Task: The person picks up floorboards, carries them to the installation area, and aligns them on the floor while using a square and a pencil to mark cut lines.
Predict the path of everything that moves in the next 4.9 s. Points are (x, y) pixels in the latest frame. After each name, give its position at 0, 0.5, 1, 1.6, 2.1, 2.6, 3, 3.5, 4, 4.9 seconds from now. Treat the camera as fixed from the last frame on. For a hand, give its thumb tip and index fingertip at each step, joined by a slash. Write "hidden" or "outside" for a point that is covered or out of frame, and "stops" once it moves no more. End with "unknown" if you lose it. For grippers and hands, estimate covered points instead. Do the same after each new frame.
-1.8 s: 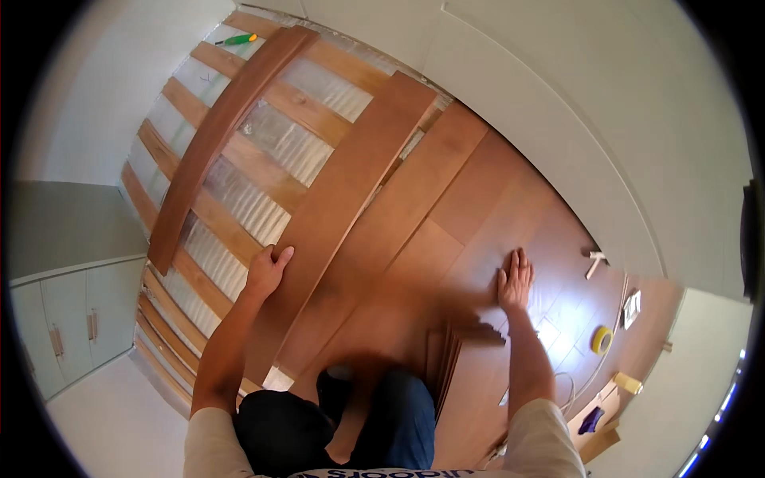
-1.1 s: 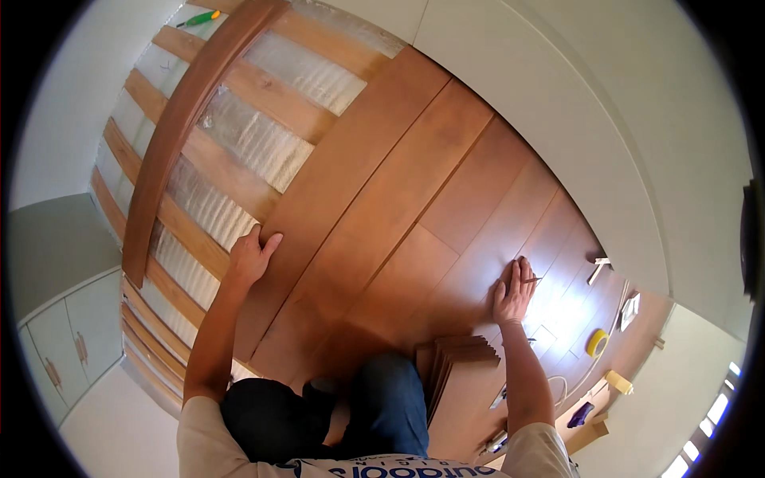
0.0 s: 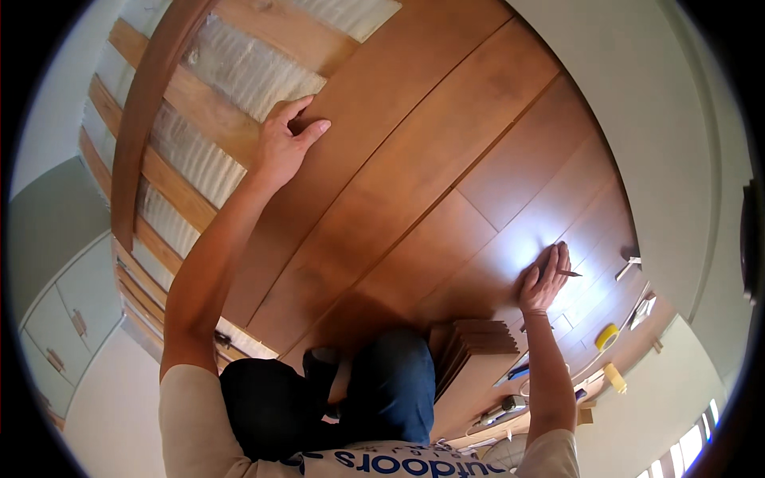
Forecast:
long brown floorboard: (348, 125) (339, 122) (338, 112) (335, 122) (319, 156) (313, 156) (297, 124) (313, 124) (318, 127) (322, 160)
metal try square: hidden hidden hidden hidden hidden hidden (539, 318) (539, 318) (529, 322) (471, 316)
left hand: (327, 121)/(311, 100) (325, 106)/(311, 91) (311, 90)/(303, 106) (329, 109)/(317, 88) (300, 163)/(270, 130) (298, 186)/(265, 159) (277, 169)/(256, 135) (230, 295)/(211, 277) (239, 292)/(210, 271) (258, 341)/(239, 305)
right hand: (535, 266)/(555, 247) (540, 269)/(559, 248) (537, 269)/(557, 248) (535, 270)/(555, 250) (538, 267)/(558, 247) (532, 267)/(551, 247) (533, 255)/(554, 237) (539, 314)/(563, 307) (528, 324)/(538, 324) (499, 331)/(514, 311)

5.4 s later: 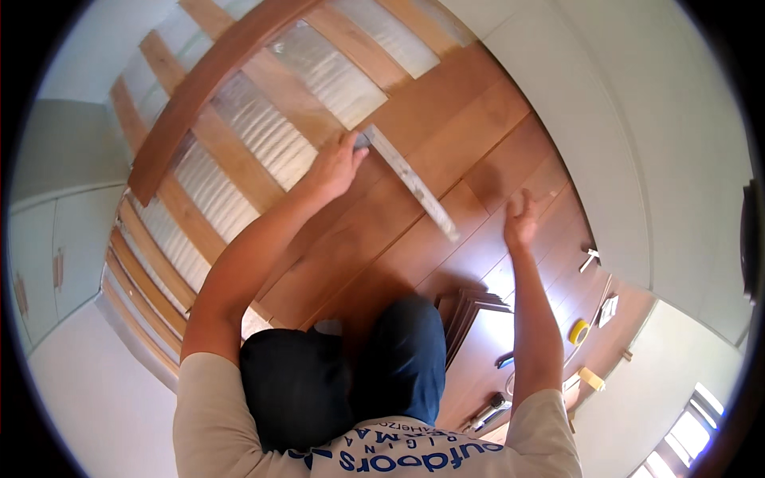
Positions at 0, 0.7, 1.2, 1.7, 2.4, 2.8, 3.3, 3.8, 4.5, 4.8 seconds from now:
red pencil: (545, 197) (551, 221) (549, 220) (550, 220) (549, 220) (550, 222) (550, 223) (546, 195) (415, 110) (411, 110)
metal try square: (406, 177) (410, 147) (414, 146) (415, 146) (416, 144) (416, 146) (417, 145) (418, 134) (395, 109) (393, 109)
left hand: (364, 150)/(355, 133) (362, 122)/(364, 113) (356, 121)/(367, 110) (357, 120)/(369, 111) (356, 124)/(372, 111) (357, 122)/(369, 110) (358, 122)/(371, 111) (358, 131)/(373, 111) (365, 136)/(378, 114) (364, 138)/(377, 115)
right hand: (508, 200)/(522, 191) (519, 217)/(532, 205) (519, 216)/(531, 205) (520, 216)/(532, 205) (520, 217)/(531, 206) (520, 217)/(531, 207) (522, 220)/(531, 208) (522, 196)/(524, 183) (416, 111)/(415, 107) (411, 112)/(409, 107)

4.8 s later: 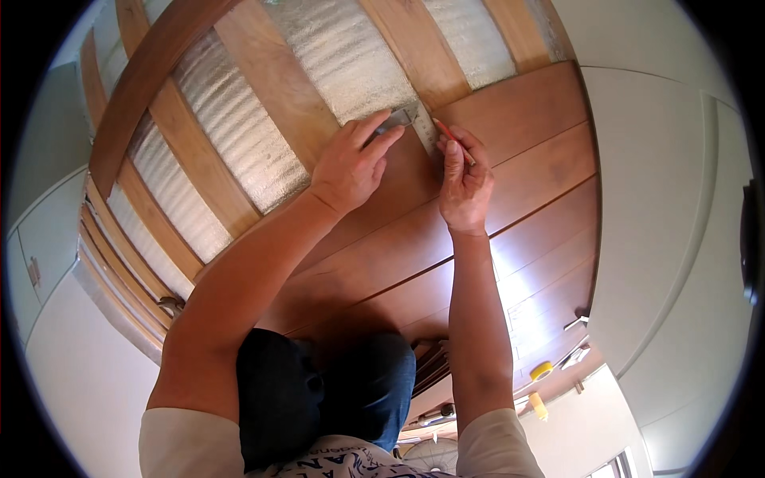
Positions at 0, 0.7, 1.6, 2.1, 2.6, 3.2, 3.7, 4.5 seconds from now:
long brown floorboard: (388, 194) (388, 194) (388, 194) (388, 194) (388, 194) (388, 194) (388, 194) (343, 198)
red pencil: (451, 136) (451, 141) (476, 199) (469, 187) (522, 239) (554, 275) (516, 303) (421, 359)
metal try square: (426, 131) (427, 137) (442, 162) (436, 156) (443, 175) (290, 105) (179, 172) (179, 172)
left hand: (374, 154)/(400, 129) (373, 155)/(399, 129) (371, 150)/(399, 127) (370, 149)/(399, 126) (379, 147)/(399, 131) (213, 122)/(216, 101) (205, 310)/(207, 301) (254, 247)/(236, 216)
right hand: (450, 142)/(449, 129) (451, 145)/(449, 135) (476, 202)/(476, 195) (471, 191)/(468, 182) (532, 248)/(543, 234) (534, 269)/(551, 262) (535, 282)/(543, 268) (402, 368)/(402, 356)

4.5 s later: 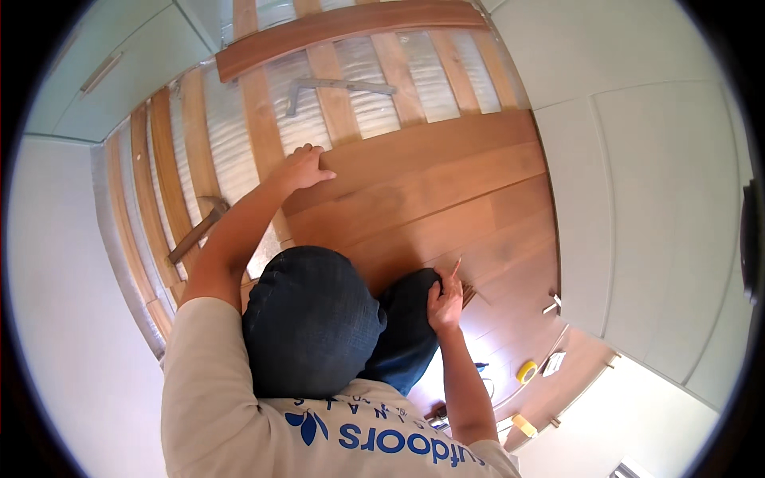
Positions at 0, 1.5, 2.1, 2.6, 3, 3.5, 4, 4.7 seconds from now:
long brown floorboard: (412, 151) (218, 177) (288, 236) (268, 271) (242, 290) (260, 286) stops
red pencil: (455, 269) (396, 199) hidden hidden hidden hidden (349, 248) hidden
left hand: (330, 174)/(322, 150) (129, 319)/(135, 335) (178, 291)/(189, 294) (186, 309)/(189, 315) (200, 313)/(196, 304) (234, 352)/(234, 345) (226, 361)/(227, 359) (246, 373)/(248, 369)
right hand: (438, 284)/(438, 271) (377, 212)/(377, 187) (421, 187)/(425, 144) (395, 203)/(402, 197) (361, 228)/(371, 215) (370, 246)/(370, 228) (341, 279)/(328, 248) (369, 331)/(380, 312)

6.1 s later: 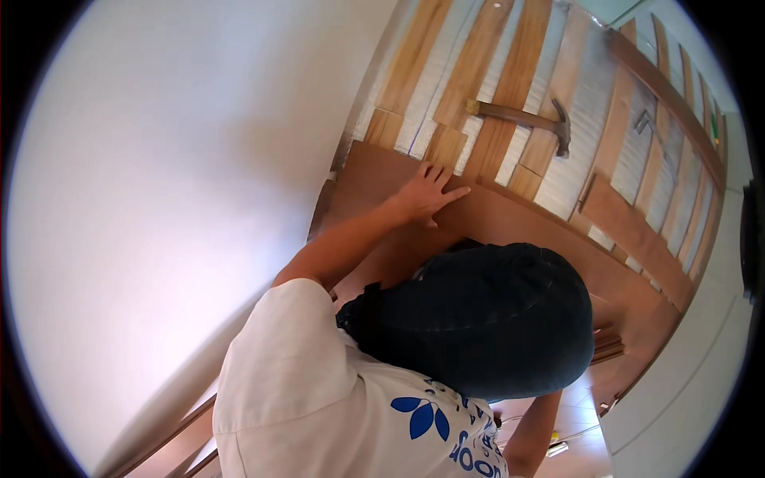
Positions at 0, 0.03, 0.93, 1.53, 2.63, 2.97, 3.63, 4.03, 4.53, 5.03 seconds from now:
long brown floorboard: (500, 219) (499, 218) (492, 222) (475, 212) (475, 212) (475, 212) (475, 212) (542, 235) (549, 247) (549, 247)
red pencil: hidden hidden (530, 246) (495, 200) (497, 201) (496, 202) (598, 304) (573, 318) (564, 308) (565, 306)
metal try square: (656, 134) (656, 134) (656, 134) (656, 134) (656, 134) (656, 134) (656, 134) (656, 134) (656, 134) (635, 119)
left hand: (431, 223)/(466, 186) (433, 225)/(468, 189) (391, 211)/(422, 169) (392, 207)/(426, 166) (394, 208)/(428, 166) (394, 208)/(429, 166) (419, 206)/(458, 172) (463, 202)/(487, 170) (612, 133)/(615, 116) (628, 132)/(629, 119)
right hand: (568, 320)/(580, 317) (568, 320)/(581, 317) (524, 245)/(526, 236) (483, 197)/(487, 193) (488, 197)/(490, 194) (488, 198)/(490, 195) (586, 309)/(588, 301) (561, 326)/(565, 317) (552, 320)/(555, 310) (554, 318)/(558, 308)

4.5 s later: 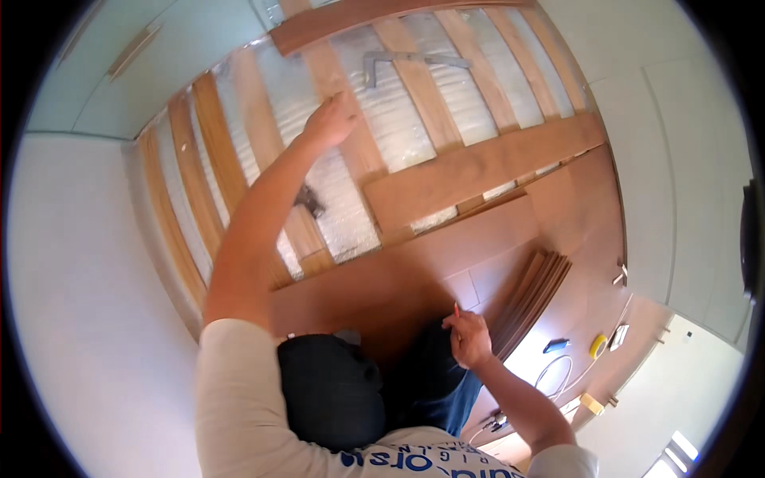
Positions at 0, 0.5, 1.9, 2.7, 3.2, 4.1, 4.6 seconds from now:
long brown floorboard: (400, 265) (400, 265) (373, 280) (358, 284) stops
red pencil: (457, 311) (456, 309) (467, 311) (470, 309) (455, 310) (340, 281) (337, 278)
metal try square: (409, 57) (367, 73) (290, 269) (325, 273) (328, 269) (335, 265) (334, 266)
left hand: (355, 119)/(347, 100) (374, 92)/(367, 78) (315, 336)/(309, 318) (330, 332)/(331, 319) (337, 331)/(340, 301) stops
right hand: (455, 330)/(448, 323) (455, 328)/(448, 320) (467, 326)/(458, 321) (468, 325)/(459, 318) (459, 323)/(454, 308) (350, 302)/(343, 282) (348, 300)/(341, 280)

